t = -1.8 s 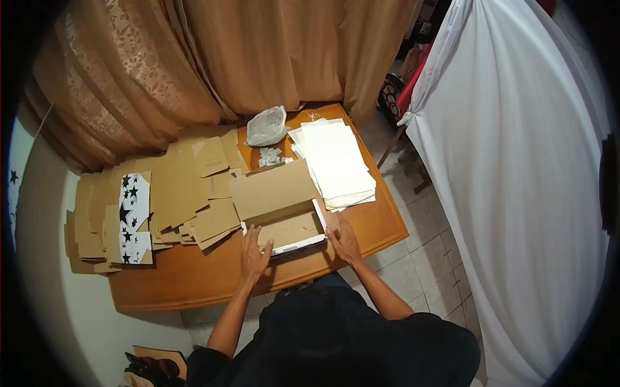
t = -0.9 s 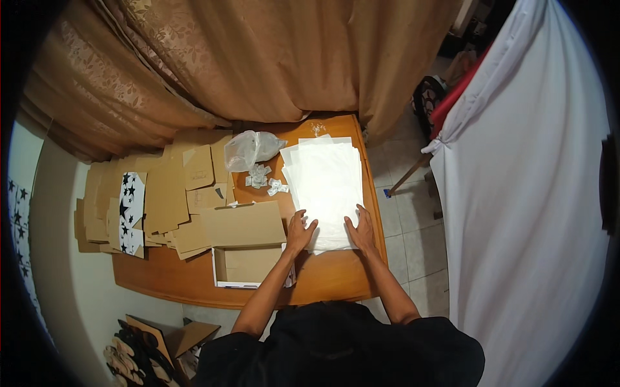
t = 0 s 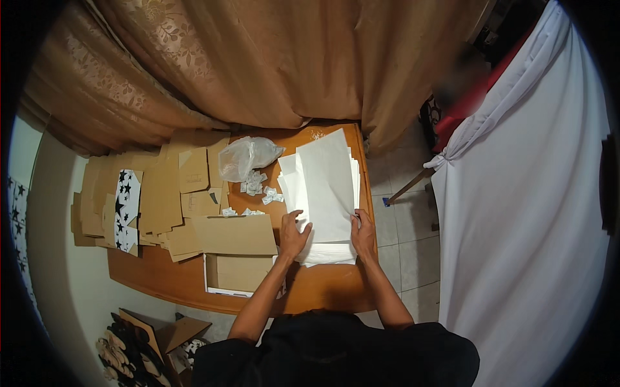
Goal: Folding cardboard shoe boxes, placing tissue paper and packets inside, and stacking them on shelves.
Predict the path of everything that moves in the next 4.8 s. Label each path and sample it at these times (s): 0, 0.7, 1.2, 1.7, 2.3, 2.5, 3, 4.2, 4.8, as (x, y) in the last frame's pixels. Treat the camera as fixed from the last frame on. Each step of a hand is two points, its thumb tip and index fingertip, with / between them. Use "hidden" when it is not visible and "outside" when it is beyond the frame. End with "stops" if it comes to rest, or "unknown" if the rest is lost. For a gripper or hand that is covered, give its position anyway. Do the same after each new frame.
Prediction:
white tissue paper sheet: (325, 188) (250, 271) (209, 279) (232, 272) (226, 278) (228, 277) (239, 272) (253, 272) (254, 271)
left hand: (310, 225)/(301, 213) (231, 215)/(231, 183) (186, 244)/(185, 245) (206, 256)/(205, 255) (212, 265)/(203, 252) (226, 274)/(222, 258) (242, 281)/(237, 258) (240, 274)/(248, 255) (237, 270)/(248, 254)
right hand: (354, 217)/(356, 213) (308, 286)/(300, 280) (276, 259)/(282, 241) (297, 261)/(307, 249) (284, 269)/(294, 253) (260, 276)/(263, 259) (257, 275)/(260, 256) (276, 272)/(272, 254) (278, 271)/(274, 253)

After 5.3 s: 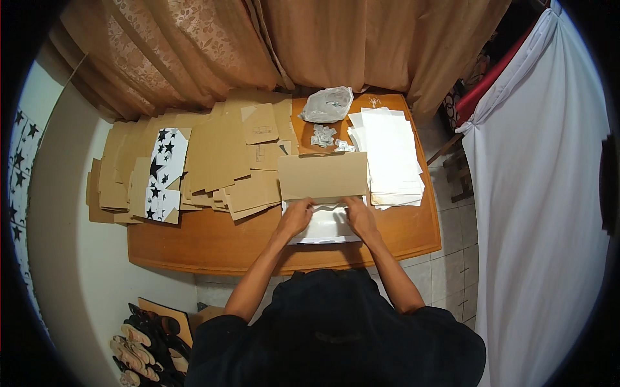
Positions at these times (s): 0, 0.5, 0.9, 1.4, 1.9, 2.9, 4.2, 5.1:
star-patterned cardboard shoe box: (325, 213) (317, 215) (279, 224) (268, 224) stops
white tissue paper sheet: (325, 223) (272, 235) stops
small white silica gel packet: hidden hidden (353, 195) (353, 195) (353, 195) (351, 198) (273, 230) (264, 232)
left hand: (309, 211)/(314, 204) (282, 227)/(277, 222) (249, 243)/(244, 237) (305, 212)/(290, 194) (346, 212)/(340, 200) (347, 202)/(346, 197) (274, 231)/(272, 229) (242, 182)/(243, 172)
right hand: (348, 211)/(344, 201) (356, 214)/(361, 206) (317, 214)/(320, 204) (341, 210)/(348, 198) (365, 211)/(371, 201) (349, 200)/(354, 198) (281, 229)/(279, 222) (266, 173)/(257, 161)

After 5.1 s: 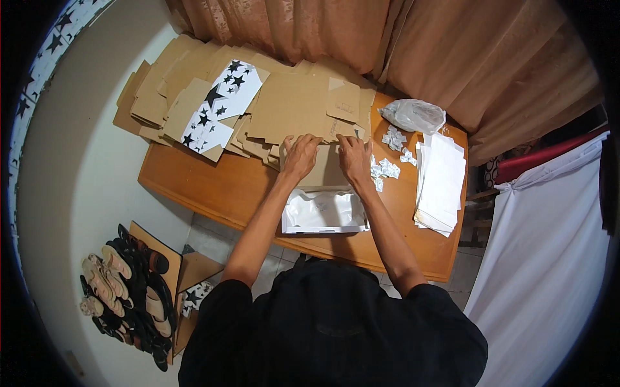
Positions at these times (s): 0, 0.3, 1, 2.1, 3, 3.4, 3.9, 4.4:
left hand: (317, 149)/(320, 140) (320, 169)/(320, 160) (318, 224)/(322, 215) (287, 224)/(296, 212) (285, 228)/(285, 214) (301, 225)/(296, 211) (313, 222)/(320, 213) (313, 225)/(320, 217)
right hand: (343, 151)/(340, 136) (342, 170)/(342, 162) (337, 221)/(339, 214) (339, 222)/(337, 218) (339, 222)/(338, 219) (338, 224)/(337, 219) (339, 223)/(339, 219) (338, 231)/(334, 225)

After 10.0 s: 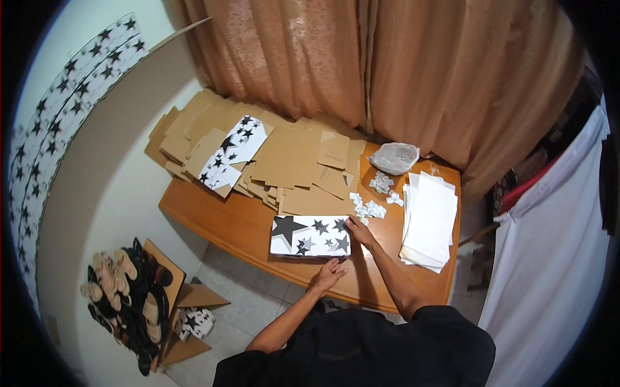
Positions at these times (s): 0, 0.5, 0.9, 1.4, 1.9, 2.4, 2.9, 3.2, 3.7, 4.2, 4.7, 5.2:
star-patterned cardboard shoe box: (310, 236) (310, 252) (295, 269) (171, 295) hidden hidden hidden hidden hidden hidden hidden hidden
left hand: (347, 271)/(337, 259) (327, 286)/(305, 277) (309, 301)/(280, 298) (216, 331)/(182, 330) unknown
right hand: (346, 222)/(347, 216) (342, 261)/(339, 245) (330, 267)/(323, 246) (238, 274)/(221, 240) (58, 218)/(32, 164) unknown

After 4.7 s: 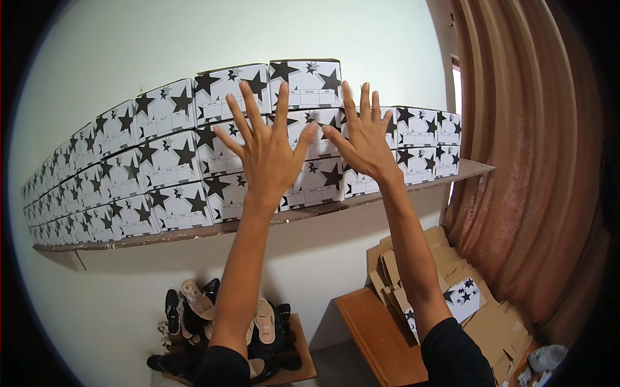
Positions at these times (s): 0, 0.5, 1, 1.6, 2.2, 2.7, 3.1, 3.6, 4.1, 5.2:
flat star-patterned box blank: (453, 301) (453, 301) (453, 301) (442, 307) (438, 312) (459, 338) (476, 347) (490, 342) (508, 363) (533, 337)
left hand: (314, 127)/(285, 90) (354, 330)/(355, 302) (386, 349)/(381, 343) (412, 333)/(404, 334) (403, 335)/(403, 328) (403, 349)/(410, 344) (407, 366)/(403, 368) outside/(476, 365) outside/(497, 383) (512, 368)/(519, 345)
right hand: (325, 130)/(346, 87) (385, 306)/(398, 281) (418, 360)/(428, 353) (419, 347)/(427, 340) (439, 345)/(437, 349) (452, 379)/(454, 380) outside (460, 378)/(463, 381) outside (526, 359)/(530, 353)

